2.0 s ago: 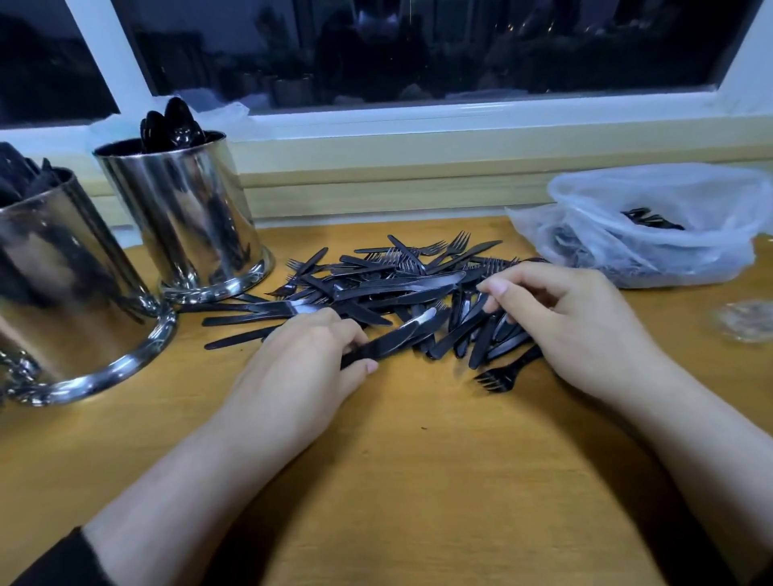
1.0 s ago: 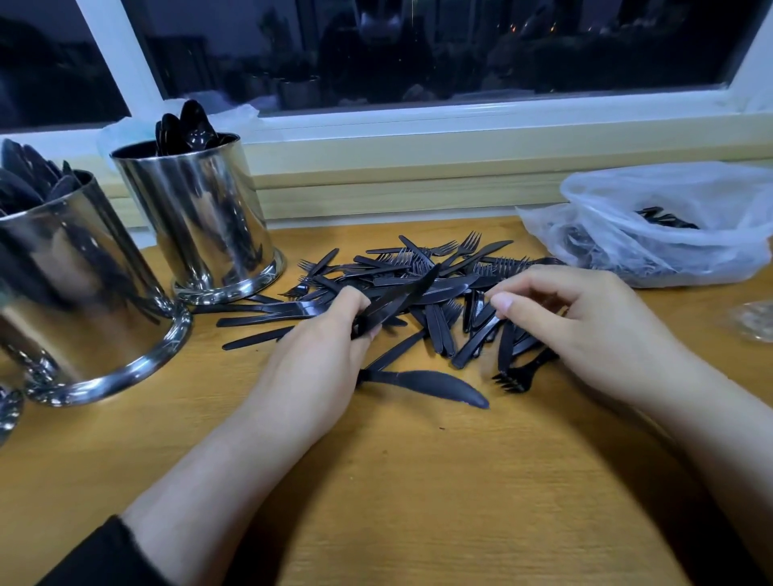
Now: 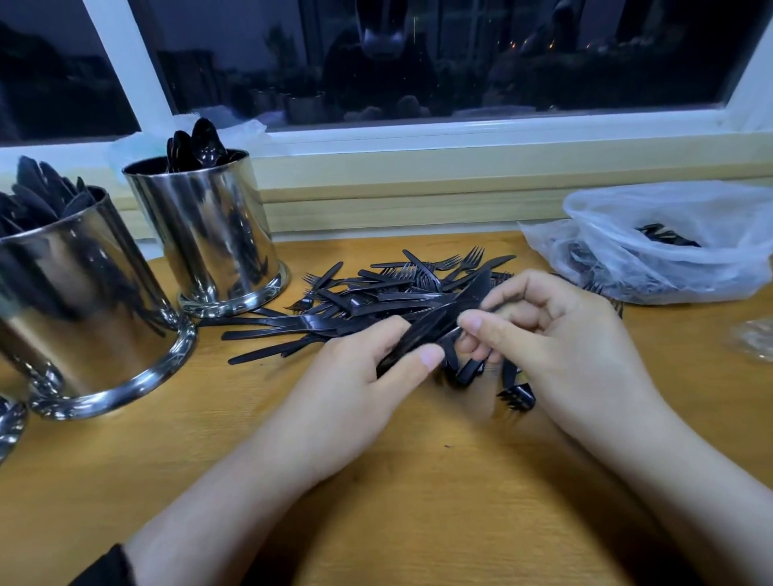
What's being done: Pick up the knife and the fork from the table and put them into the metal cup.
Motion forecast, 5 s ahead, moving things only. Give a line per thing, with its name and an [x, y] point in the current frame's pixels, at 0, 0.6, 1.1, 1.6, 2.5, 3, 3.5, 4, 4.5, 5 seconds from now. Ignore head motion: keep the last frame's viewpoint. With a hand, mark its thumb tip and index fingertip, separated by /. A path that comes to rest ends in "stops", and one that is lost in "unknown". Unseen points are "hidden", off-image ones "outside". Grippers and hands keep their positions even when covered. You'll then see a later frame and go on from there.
bunch of black plastic knives: [423, 332] [422, 337] [411, 342] [360, 310] [429, 313] [406, 304] [397, 297] [397, 291] [414, 313] [408, 314]
black plastic fork: hidden hidden hidden hidden hidden hidden [543, 279] [471, 336] [471, 332] [449, 329]
left hand: [437, 349]/[420, 370] [459, 359]/[442, 369] [451, 365]/[457, 376] [390, 318]/[379, 355] [447, 318]/[464, 339] [426, 306]/[445, 324] [420, 299]/[438, 319] [429, 306]/[435, 324] [440, 325]/[453, 344] [437, 327]/[439, 374]
right hand: [465, 318]/[480, 320] [462, 282]/[426, 247] [427, 303]/[411, 281] [595, 267]/[589, 298] [522, 317]/[487, 304] [522, 325]/[503, 325] [541, 272]/[525, 258] [484, 336]/[469, 327] [511, 323]/[498, 324] [532, 383]/[522, 378]

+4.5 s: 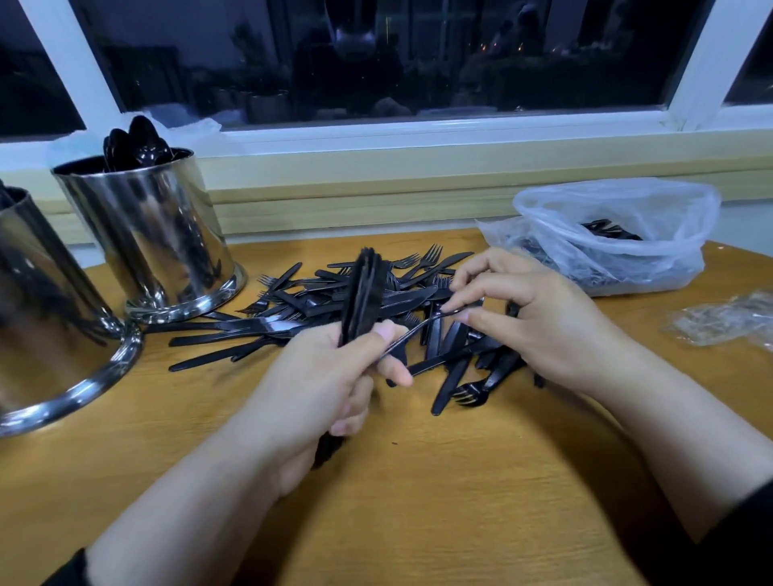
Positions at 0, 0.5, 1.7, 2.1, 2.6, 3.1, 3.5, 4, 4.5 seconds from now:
bunch of black plastic knives: [360, 312] [353, 313] [362, 309] [329, 305] [306, 297] [327, 296] [325, 293] [348, 312] [351, 311]
bunch of black plastic forks: hidden hidden hidden hidden hidden hidden [373, 281] [397, 299] [400, 300]
black plastic fork: [417, 329] [394, 327] [404, 311] [365, 287] [345, 282] hidden hidden hidden hidden
black plastic fork: hidden hidden [488, 327] [456, 271] [396, 276] [381, 299] hidden hidden hidden
black plastic fork: [486, 385] [486, 385] [486, 385] [486, 385] [486, 385] [486, 385] [486, 385] [486, 385] [461, 402]
left hand: [384, 323]/[400, 342] [382, 325]/[386, 372] [384, 322]/[394, 355] [357, 308]/[375, 322] [336, 292]/[361, 295] [365, 298]/[385, 298] [360, 303]/[387, 321] [369, 319]/[388, 339] [374, 319]/[389, 355]
right hand: [456, 318]/[443, 320] [477, 377]/[467, 372] [508, 250]/[513, 259] [513, 247]/[517, 252] [433, 302]/[439, 319] [374, 356]/[409, 394] [399, 330]/[418, 367] [458, 410]/[437, 385] [449, 421]/[433, 396]

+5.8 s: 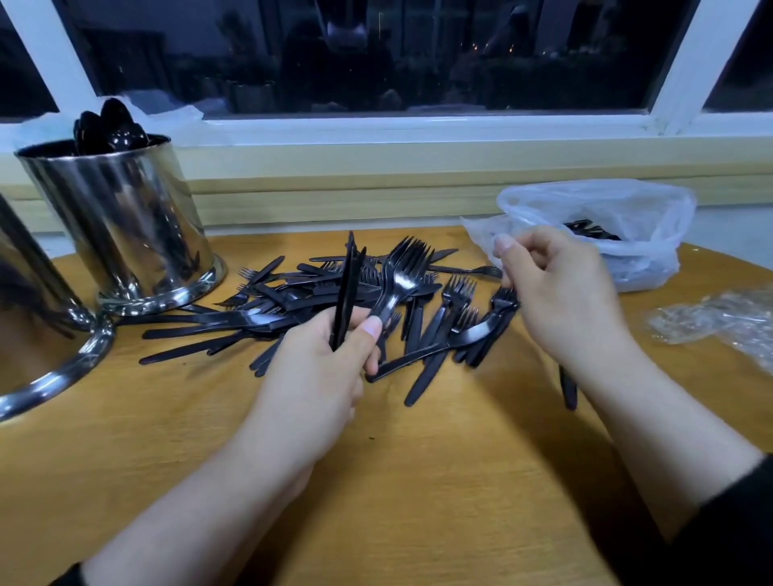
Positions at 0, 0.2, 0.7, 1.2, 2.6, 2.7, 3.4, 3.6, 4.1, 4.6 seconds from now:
bunch of black plastic knives: [344, 304] [347, 310] [350, 310] [339, 304] [402, 322] [413, 324] [387, 315] [400, 321] [378, 308] [380, 308]
bunch of black plastic forks: [394, 290] [393, 295] [394, 291] [384, 286] [455, 301] [462, 302] [433, 293] [444, 299] [414, 288] [416, 287]
black plastic fork: [435, 362] [435, 362] [427, 367] [447, 305] hidden hidden hidden hidden hidden hidden
black plastic fork: [568, 387] [568, 387] [568, 387] [568, 387] [568, 387] [568, 387] [444, 347] [444, 346] hidden hidden
left hand: [371, 318]/[384, 331] [369, 321]/[382, 343] [370, 318]/[373, 365] [364, 312]/[368, 360] [429, 329]/[455, 344] [437, 330]/[464, 341] [420, 323]/[439, 352] [433, 328]/[445, 382] [407, 316]/[393, 368] [407, 319]/[391, 373]
right hand: [497, 238]/[501, 270] [476, 291]/[484, 300] [462, 305]/[471, 318] [501, 245]/[501, 258] [573, 287]/[584, 312] [563, 295]/[572, 312] [475, 269]/[485, 268] [474, 262]/[491, 269] [526, 275]/[521, 283] [492, 283]/[506, 287]

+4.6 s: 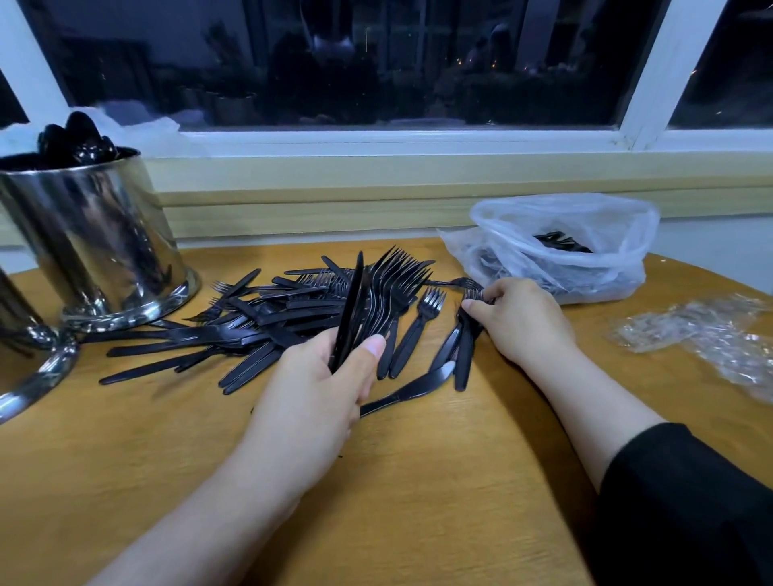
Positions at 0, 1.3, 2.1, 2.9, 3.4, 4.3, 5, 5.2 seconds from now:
bunch of black plastic knives: [347, 324] [331, 323] [334, 324] [315, 327] outside hidden hidden outside
bunch of black plastic forks: [383, 302] [374, 316] [378, 318] [381, 327] [87, 311] outside hidden hidden
pair of black plastic forks: [466, 341] [375, 350] [372, 335] hidden hidden hidden hidden hidden
left hand: [374, 334]/[357, 389] [368, 323]/[384, 355] [359, 317]/[374, 361] [345, 317]/[385, 340] outside/[63, 382] unknown
right hand: [465, 295]/[480, 299] [405, 277]/[405, 280] [401, 275]/[405, 260] [390, 261]/[398, 300] [54, 163]/[91, 246] unknown

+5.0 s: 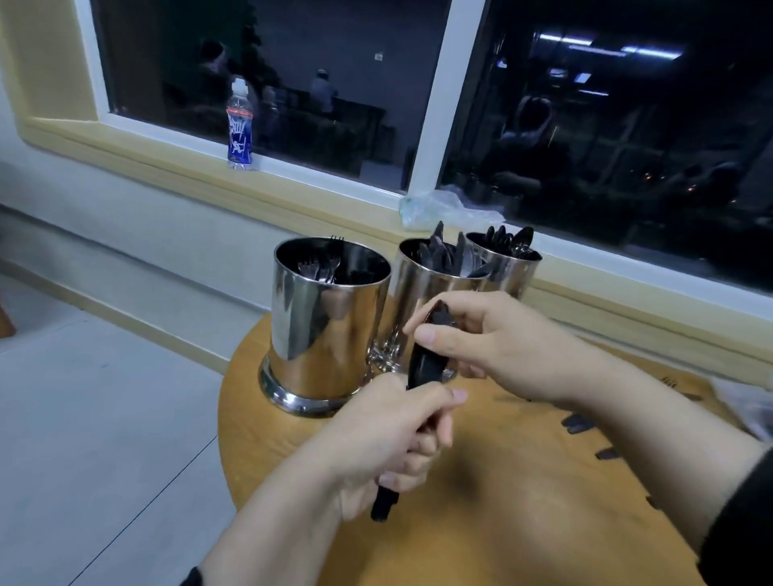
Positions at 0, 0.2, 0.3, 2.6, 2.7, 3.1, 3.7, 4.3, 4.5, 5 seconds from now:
bunch of black plastic knives: [423, 369] [463, 377] [470, 372] hidden hidden hidden hidden hidden hidden hidden
black plastic knife: hidden hidden hidden hidden hidden hidden [624, 481] [539, 362] [541, 350] [576, 383]
black plastic knife: hidden hidden hidden hidden hidden hidden hidden [613, 415] [618, 406] [649, 417]
left hand: [463, 397]/[439, 440] [508, 416]/[478, 453] [514, 405]/[492, 436] unknown
right hand: [418, 329]/[416, 342] [456, 346]/[455, 358] [462, 338]/[476, 359] outside outside [767, 487]/[765, 496] [749, 473]/[748, 473] [622, 414]/[629, 432] [641, 409]/[646, 424] [677, 408]/[672, 415]

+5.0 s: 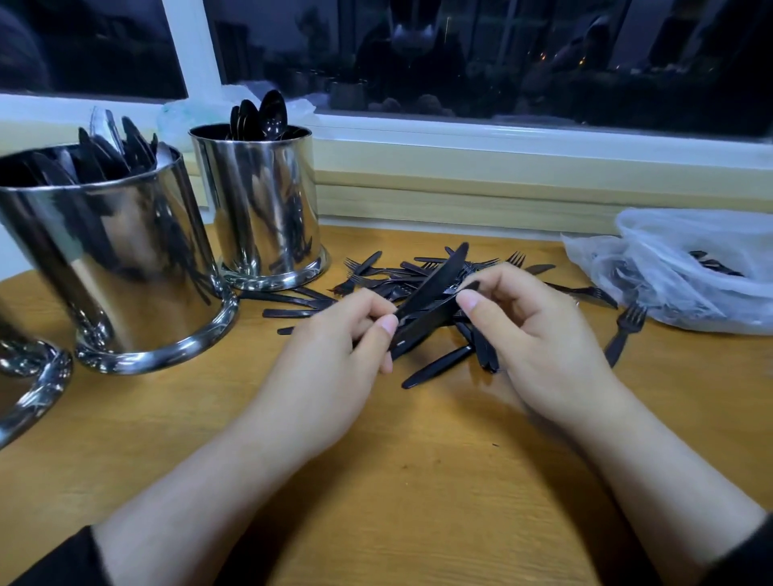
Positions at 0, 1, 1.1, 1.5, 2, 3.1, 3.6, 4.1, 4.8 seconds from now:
black plastic knife: [429, 288] [436, 285] [437, 283] [433, 282] [410, 257] [432, 284] [432, 272] [403, 247] [436, 302]
black plastic knife: [429, 321] [440, 289] [440, 287] [437, 285] [412, 260] [435, 286] [434, 275] [406, 250] [440, 305]
black plastic knife: hidden hidden hidden hidden [500, 277] [441, 288] [438, 278] [409, 252] [448, 311]
black plastic knife: hidden [474, 307] [475, 308] [488, 305] [512, 305] [489, 301] [498, 265] [473, 296] [463, 316]
left hand: [388, 314]/[400, 338] [415, 308]/[418, 338] [416, 308]/[421, 340] [412, 308]/[416, 337] [390, 289]/[395, 328] [418, 306]/[413, 342] [411, 302]/[404, 340] [389, 279]/[393, 317] [416, 325]/[406, 357]
right hand: [461, 297]/[455, 309] [491, 315]/[499, 307] [489, 317]/[498, 308] [496, 311]/[502, 308] [546, 255]/[540, 274] [518, 307]/[519, 302] [536, 278]/[532, 287] [507, 298]/[505, 310] [493, 306]/[492, 283]

